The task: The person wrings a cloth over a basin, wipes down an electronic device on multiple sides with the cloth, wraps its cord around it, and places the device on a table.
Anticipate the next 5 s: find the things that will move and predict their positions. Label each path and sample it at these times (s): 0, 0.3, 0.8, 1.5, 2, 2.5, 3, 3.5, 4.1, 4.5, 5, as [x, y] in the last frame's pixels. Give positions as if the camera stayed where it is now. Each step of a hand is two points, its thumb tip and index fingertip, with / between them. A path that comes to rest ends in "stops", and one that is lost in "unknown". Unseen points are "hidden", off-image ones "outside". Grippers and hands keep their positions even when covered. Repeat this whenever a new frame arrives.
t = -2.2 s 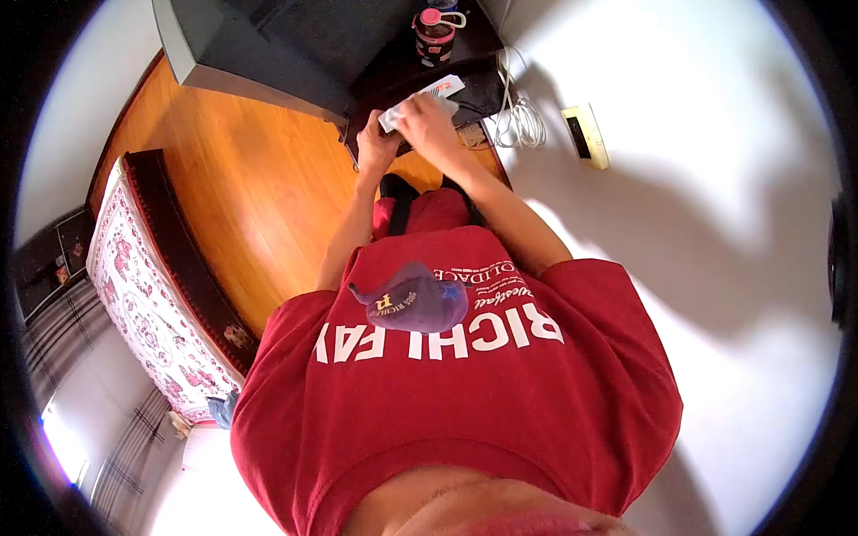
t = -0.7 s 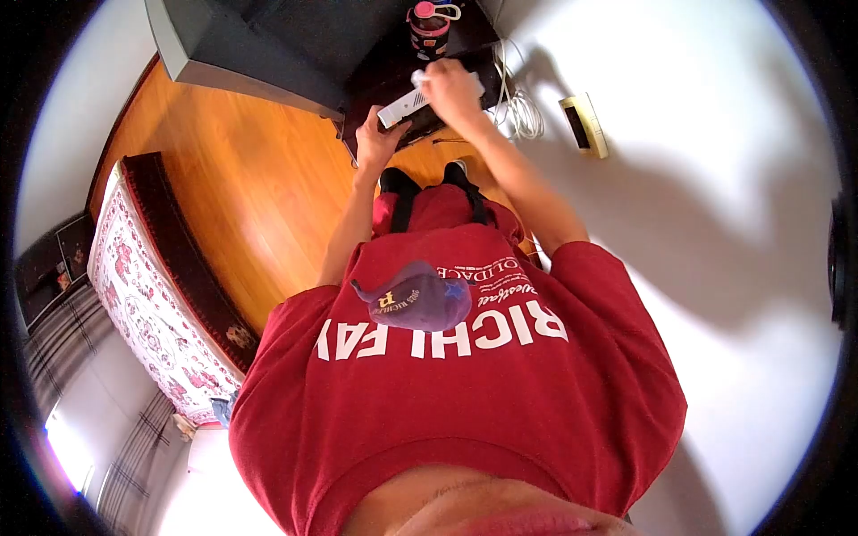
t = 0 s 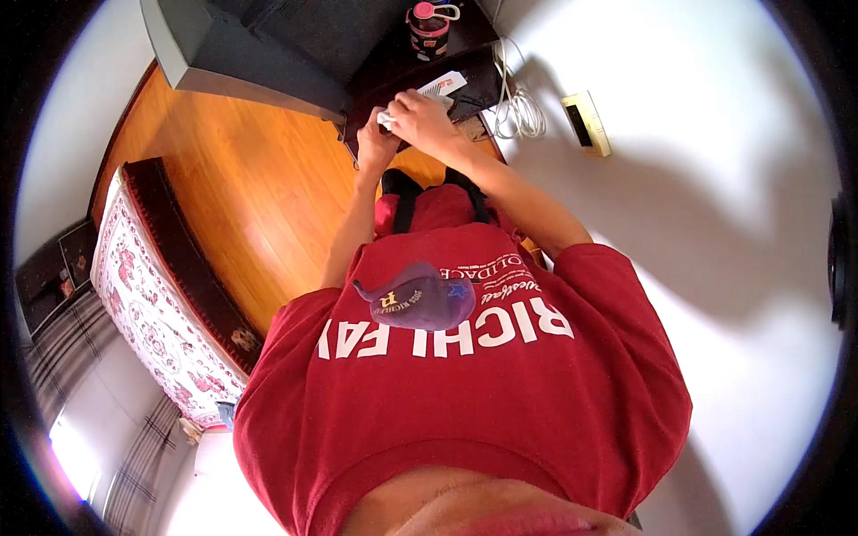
silver electronic device with black cord: [426, 94] [420, 99] [425, 93] [424, 98] [422, 99] [425, 101] [427, 121] [428, 119] [422, 122] stops
white cleaning cloth: [391, 118] [442, 83] [393, 118] [411, 105] [455, 76] [456, 79] [448, 109] [481, 103] [411, 133] [408, 122] [396, 135]
left hand: [400, 122]/[388, 115] [411, 122]/[392, 113] [404, 121]/[389, 113] [409, 123]/[391, 112] [413, 126]/[392, 113] [383, 101]/[404, 116] [396, 126]/[408, 122] [403, 151]/[398, 136] [392, 160]/[385, 153] stops
right hand: [393, 120]/[398, 113] [441, 88]/[447, 80] [400, 124]/[398, 114] [411, 109]/[418, 101] [453, 80]/[465, 76] [456, 83]/[466, 79] [445, 107]/[454, 106] [481, 94]/[490, 96] [424, 148]/[406, 147] [420, 144]/[400, 146] [405, 155]/[387, 152]

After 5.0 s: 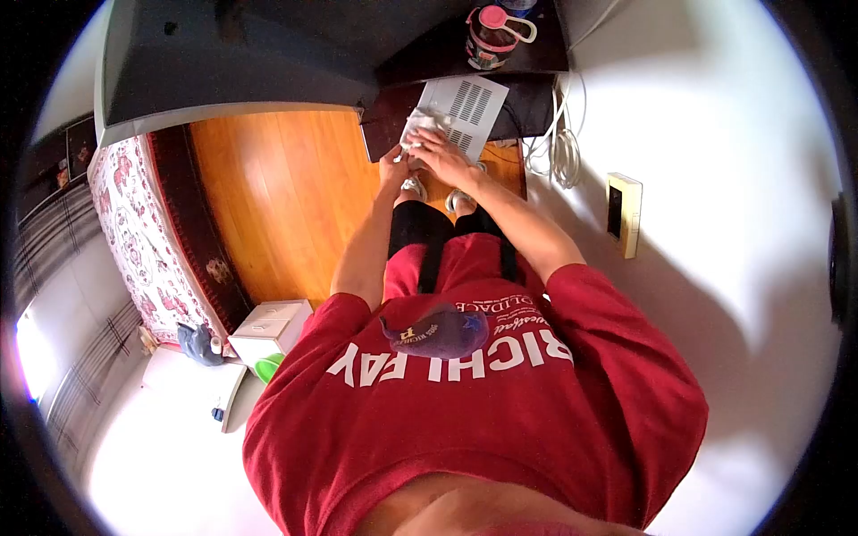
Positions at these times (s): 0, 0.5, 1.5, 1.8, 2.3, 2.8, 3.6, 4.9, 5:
silver electronic device with black cord: [454, 121] [455, 125] [458, 127] [442, 152] [344, 220] [292, 276] [252, 271] [274, 314] [273, 321]
white cleaning cloth: [424, 130] [449, 112] [489, 139] [515, 159] [447, 198] [363, 256] [424, 205] [381, 177] [381, 177]
left hand: [408, 151]/[404, 140] [408, 151]/[406, 141] [420, 146]/[418, 154] [400, 174]/[409, 179] [314, 266]/[331, 261] [301, 324]/[306, 311] [277, 313]/[278, 297] [296, 359]/[290, 342] [291, 366]/[283, 348]
right hand: [426, 155]/[408, 146] [445, 135]/[430, 118] [488, 159]/[486, 149] [519, 165]/[525, 156] [445, 177]/[436, 147] [354, 241]/[337, 217] [404, 187]/[410, 181] [302, 277]/[304, 273] [305, 274]/[311, 273]

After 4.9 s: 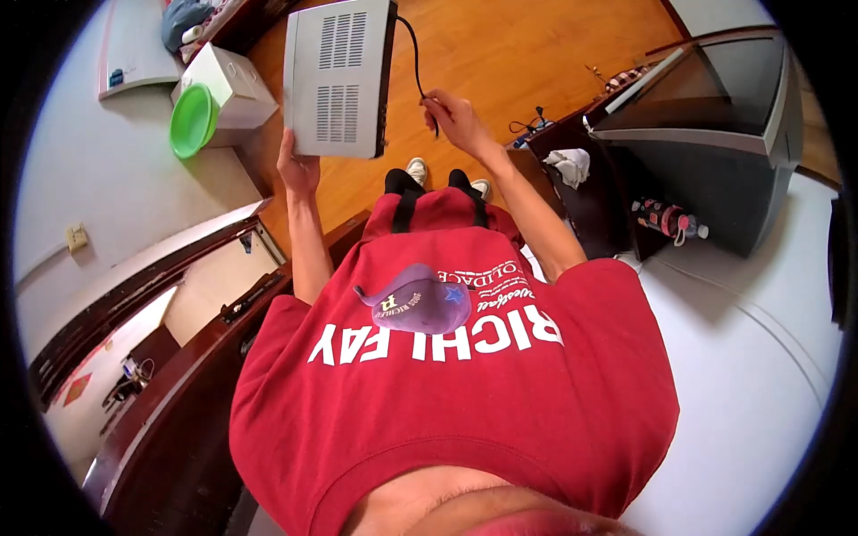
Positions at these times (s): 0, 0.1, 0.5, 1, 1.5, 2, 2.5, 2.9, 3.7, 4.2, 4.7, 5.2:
silver electronic device with black cord: [339, 80] [330, 82] [344, 88] [343, 111] [364, 156] [319, 79] [394, 171] [344, 131] [247, 67] [220, 37] [206, 53] [206, 68]
left hand: [286, 131]/[302, 113] [275, 128]/[288, 108] [279, 129]/[300, 106] [283, 82]/[287, 92] [291, 89]/[320, 95] [246, 99]/[266, 101] [318, 110]/[332, 118] [268, 173]/[294, 153] [225, 104]/[236, 107] [220, 57]/[228, 63] [214, 61]/[224, 64] [225, 65]/[232, 70]
right hand: [425, 104]/[423, 105] [429, 107]/[425, 112] [412, 131]/[415, 133] [377, 156]/[376, 148] [362, 89]/[382, 87] [401, 179]/[414, 182] [372, 110]/[392, 96] [373, 138]/[371, 149] [270, 55]/[277, 65] [235, 25]/[244, 24] [214, 37]/[221, 36] [203, 55]/[210, 52]

